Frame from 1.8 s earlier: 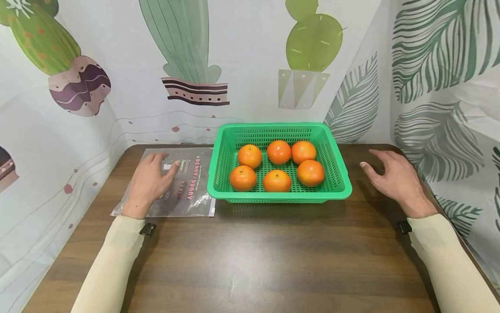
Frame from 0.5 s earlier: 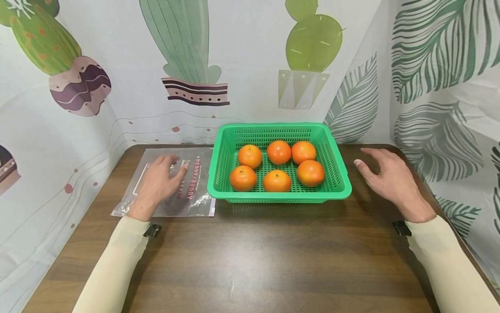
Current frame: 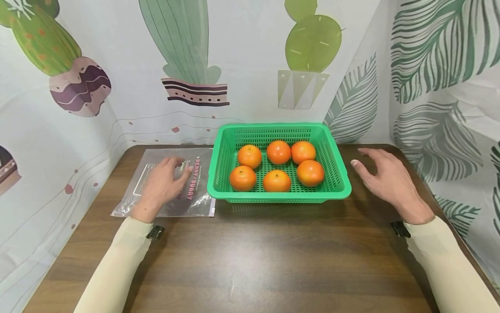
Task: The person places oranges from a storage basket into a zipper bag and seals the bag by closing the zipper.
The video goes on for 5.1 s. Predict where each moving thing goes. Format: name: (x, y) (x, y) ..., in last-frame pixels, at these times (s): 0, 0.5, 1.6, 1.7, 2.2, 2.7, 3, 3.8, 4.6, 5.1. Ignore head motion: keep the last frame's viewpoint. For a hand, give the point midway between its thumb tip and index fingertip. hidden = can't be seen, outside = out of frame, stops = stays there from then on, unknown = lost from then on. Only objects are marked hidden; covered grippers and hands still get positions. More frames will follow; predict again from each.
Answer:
left hand: (187, 164) (192, 165) (202, 173) (203, 173) (206, 177) (210, 180) (211, 182) (214, 186) stops
right hand: (361, 156) (359, 156) (353, 158) (353, 159) (351, 160) (348, 161) (346, 163) (341, 165) stops

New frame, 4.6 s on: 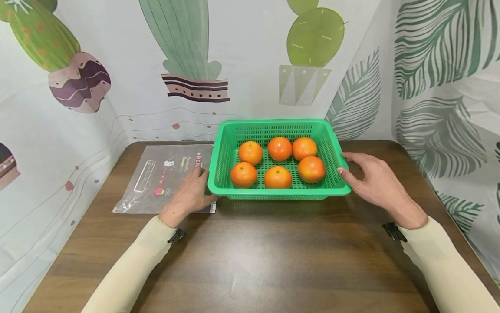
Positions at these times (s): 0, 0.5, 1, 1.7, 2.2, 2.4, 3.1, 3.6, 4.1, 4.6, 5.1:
left hand: (217, 187) (215, 186) (214, 185) (212, 184) (211, 187) (211, 187) (207, 187) (206, 184) (202, 179) (201, 175) (196, 172)

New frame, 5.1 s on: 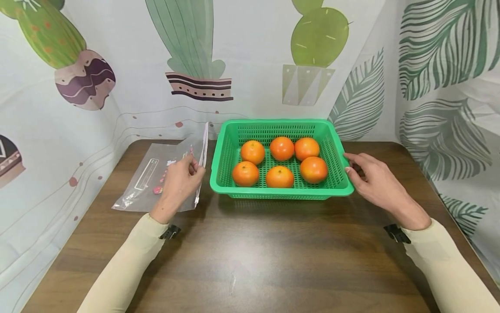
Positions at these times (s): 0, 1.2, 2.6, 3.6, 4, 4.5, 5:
clear plastic zipper bag: (169, 175) (173, 172) (178, 171) (183, 170) (187, 170) (189, 169) (192, 168)
left hand: (198, 170) (197, 163) (200, 158) (202, 156) (205, 153) stops

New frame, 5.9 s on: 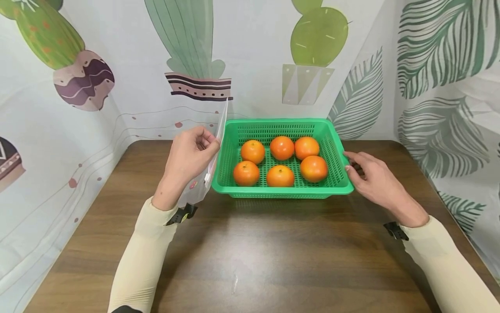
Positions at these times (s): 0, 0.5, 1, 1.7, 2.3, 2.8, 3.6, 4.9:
right hand: (347, 161) (348, 161) (347, 161) (342, 156) (327, 153) (315, 145) (270, 134) (228, 133)

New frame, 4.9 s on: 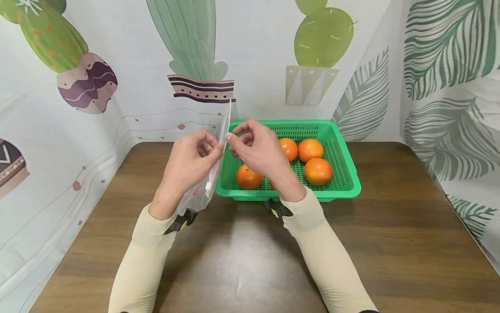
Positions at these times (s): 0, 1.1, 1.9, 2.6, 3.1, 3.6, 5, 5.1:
clear plastic zipper bag: (205, 170) (208, 170) (206, 165) (206, 161) (208, 159) (205, 158) (203, 162) (201, 162)
left hand: (219, 149) (221, 151) (207, 145) (193, 143) (184, 140) (177, 140) (190, 137) (190, 137)
right hand: (231, 136) (231, 137) (239, 140) (246, 142) (254, 142) (260, 144) (249, 143) (249, 143)

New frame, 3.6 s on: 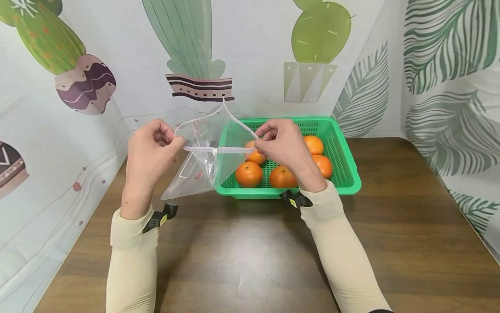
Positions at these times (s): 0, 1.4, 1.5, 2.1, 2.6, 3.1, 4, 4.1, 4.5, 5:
left hand: (175, 140) (187, 136) stops
right hand: (258, 142) (247, 142) (247, 141) (257, 145) (265, 150) (269, 160) (274, 174) (274, 175) stops

